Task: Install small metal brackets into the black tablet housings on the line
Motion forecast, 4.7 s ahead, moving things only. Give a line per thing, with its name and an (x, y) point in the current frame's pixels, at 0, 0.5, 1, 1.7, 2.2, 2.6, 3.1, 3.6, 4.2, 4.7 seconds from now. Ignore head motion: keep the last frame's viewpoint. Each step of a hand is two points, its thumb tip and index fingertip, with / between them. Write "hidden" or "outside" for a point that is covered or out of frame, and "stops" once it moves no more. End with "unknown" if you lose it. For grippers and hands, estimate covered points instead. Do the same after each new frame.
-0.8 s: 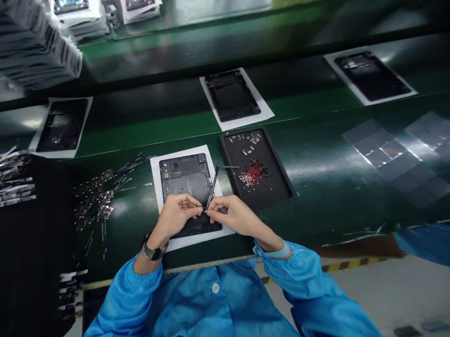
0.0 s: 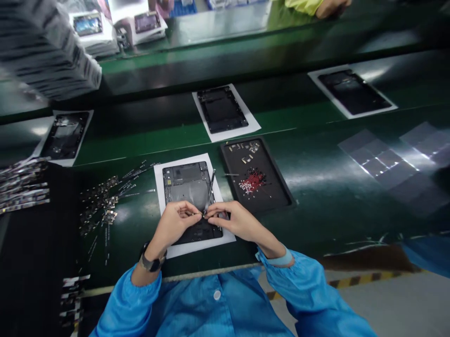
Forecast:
black tablet housing on white sheet: (191, 200) (192, 204) (197, 206) (149, 118) (154, 106) (126, 119) stops
black tablet housing on white sheet: (221, 110) (221, 110) (213, 124) (203, 141) (189, 208) (194, 213) stops
small metal bracket with black flex strip: (207, 206) (193, 211) (201, 209) (153, 120) (163, 113) (144, 122) (144, 122) (144, 122) (144, 122) hidden
small metal bracket with black flex strip: hidden hidden hidden hidden hidden hidden (103, 224) (94, 228) (113, 220) (145, 220)
left hand: (200, 216)/(197, 216) (180, 163)/(179, 164) (188, 160)/(193, 165) (145, 89)/(143, 88) (148, 76)/(152, 75) (108, 191)/(112, 184) (103, 227)/(100, 222) (104, 226)/(93, 223) (122, 219)/(114, 214) (151, 223)/(143, 213)
right hand: (209, 217)/(205, 216) (229, 188)/(224, 188) unknown

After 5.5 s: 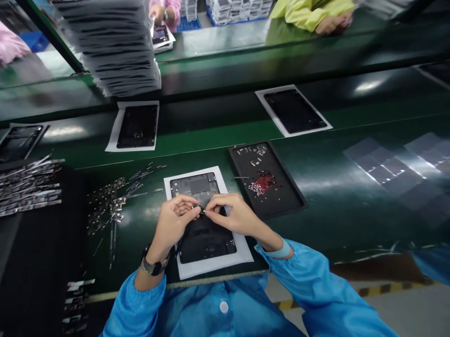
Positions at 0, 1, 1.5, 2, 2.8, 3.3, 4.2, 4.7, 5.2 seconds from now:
small metal bracket with black flex strip: (197, 211) (197, 218) (198, 219) (162, 204) (205, 219) (214, 227) (215, 229) stops
left hand: (202, 209)/(198, 204) (206, 215)/(199, 210) (209, 216)/(200, 211) (159, 193)/(152, 186) (201, 221)/(195, 219) (212, 235)/(205, 234) (213, 239)/(205, 239) (215, 240)/(207, 239) (216, 243)/(207, 240)
right hand: (206, 211)/(207, 217) (204, 220)/(205, 220) (205, 221)/(206, 220) (224, 228)/(227, 232) (215, 236)/(210, 240) (213, 240)/(211, 245) (214, 241)/(214, 247) stops

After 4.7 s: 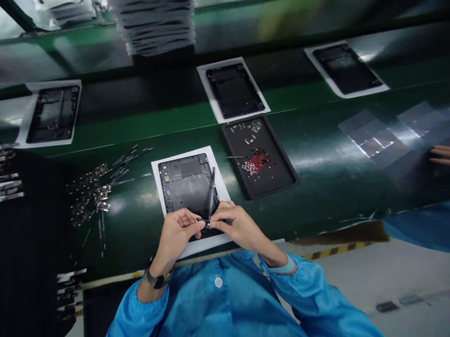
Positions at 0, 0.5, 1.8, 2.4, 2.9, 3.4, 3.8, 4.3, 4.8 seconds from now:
black tablet housing on white sheet: (191, 197) (191, 197) (197, 200) (135, 101) (153, 92) (134, 99) stops
black tablet housing on white sheet: (234, 90) (234, 90) hidden (198, 129) (197, 193) (200, 198) stops
small metal bracket with black flex strip: (210, 211) (210, 212) (198, 206) (138, 105) (156, 97) (150, 96) hidden hidden hidden
small metal bracket with black flex strip: hidden hidden hidden hidden hidden hidden hidden (100, 209) (171, 195)
left hand: (208, 222)/(200, 221) (209, 225)/(200, 222) (180, 156)/(182, 158) (115, 38)/(115, 47) (143, 40)/(141, 48) (126, 205)/(126, 200) (100, 233)/(102, 227) (102, 211)/(100, 208) (175, 190)/(168, 186)

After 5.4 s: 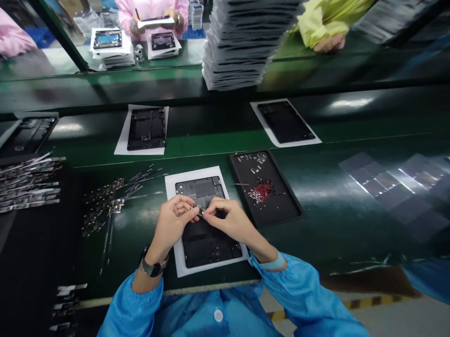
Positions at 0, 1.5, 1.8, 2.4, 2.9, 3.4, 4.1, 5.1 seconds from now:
small metal bracket with black flex strip: (198, 212) (198, 216) (158, 211) (212, 225) (222, 231) (224, 231) (221, 230) (218, 224)
left hand: (201, 208)/(193, 205) (205, 212)/(196, 208) (152, 199)/(144, 192) (207, 231)/(200, 222) (221, 237)/(216, 232) (221, 236)/(215, 232) (218, 236)/(212, 234) (209, 239)/(206, 241)
right hand: (203, 214)/(206, 220) (204, 217)/(203, 218) (220, 244)/(214, 240) (221, 238)/(218, 243) (220, 243)/(225, 251) (221, 244)/(225, 251) (219, 241)/(224, 250) (228, 240)/(222, 237)

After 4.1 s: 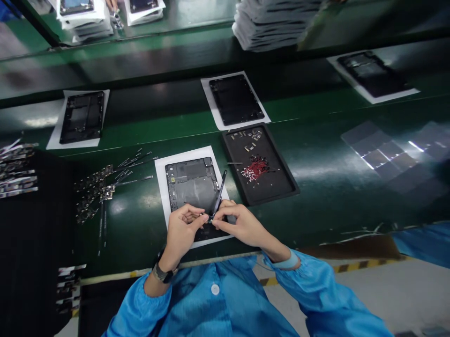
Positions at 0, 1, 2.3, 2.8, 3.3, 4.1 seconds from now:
black tablet housing on white sheet: (197, 198) (197, 198) (198, 192) (172, 107) (169, 102) (120, 98)
black tablet housing on white sheet: (236, 99) (236, 99) (203, 93) (199, 147) (195, 198) (193, 198)
small metal bracket with black flex strip: (214, 210) (211, 205) (201, 201) (174, 113) (172, 106) (125, 103)
left hand: (209, 215)/(203, 213) (200, 219)/(197, 221) (190, 149)/(189, 147) (173, 64)/(172, 60) (158, 65)/(154, 61) (113, 205)/(116, 200)
right hand: (209, 220)/(215, 228) (217, 218)/(212, 216) (219, 89)/(219, 96) unknown

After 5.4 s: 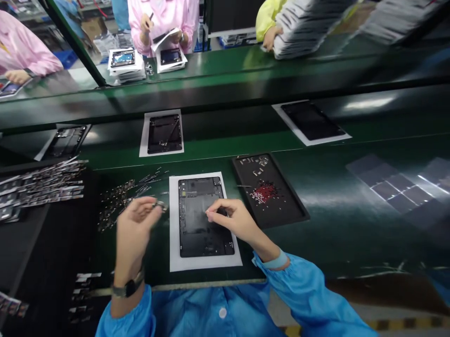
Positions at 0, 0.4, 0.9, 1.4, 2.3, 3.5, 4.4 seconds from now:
small metal bracket with black flex strip: (159, 206) (202, 209) (203, 209) (202, 211) (202, 211) (168, 210) (195, 221)
left hand: (162, 206)/(155, 200) (203, 208)/(203, 202) (204, 208)/(203, 203) (204, 209)/(203, 205) (205, 210)/(202, 205) (165, 202)/(160, 196) (189, 229)/(184, 226)
right hand: (207, 213)/(208, 217) (206, 217)/(210, 221) (206, 215)/(211, 221) (204, 214)/(209, 220) (206, 215)/(207, 220) (219, 245)/(213, 244) (217, 246)/(219, 253)

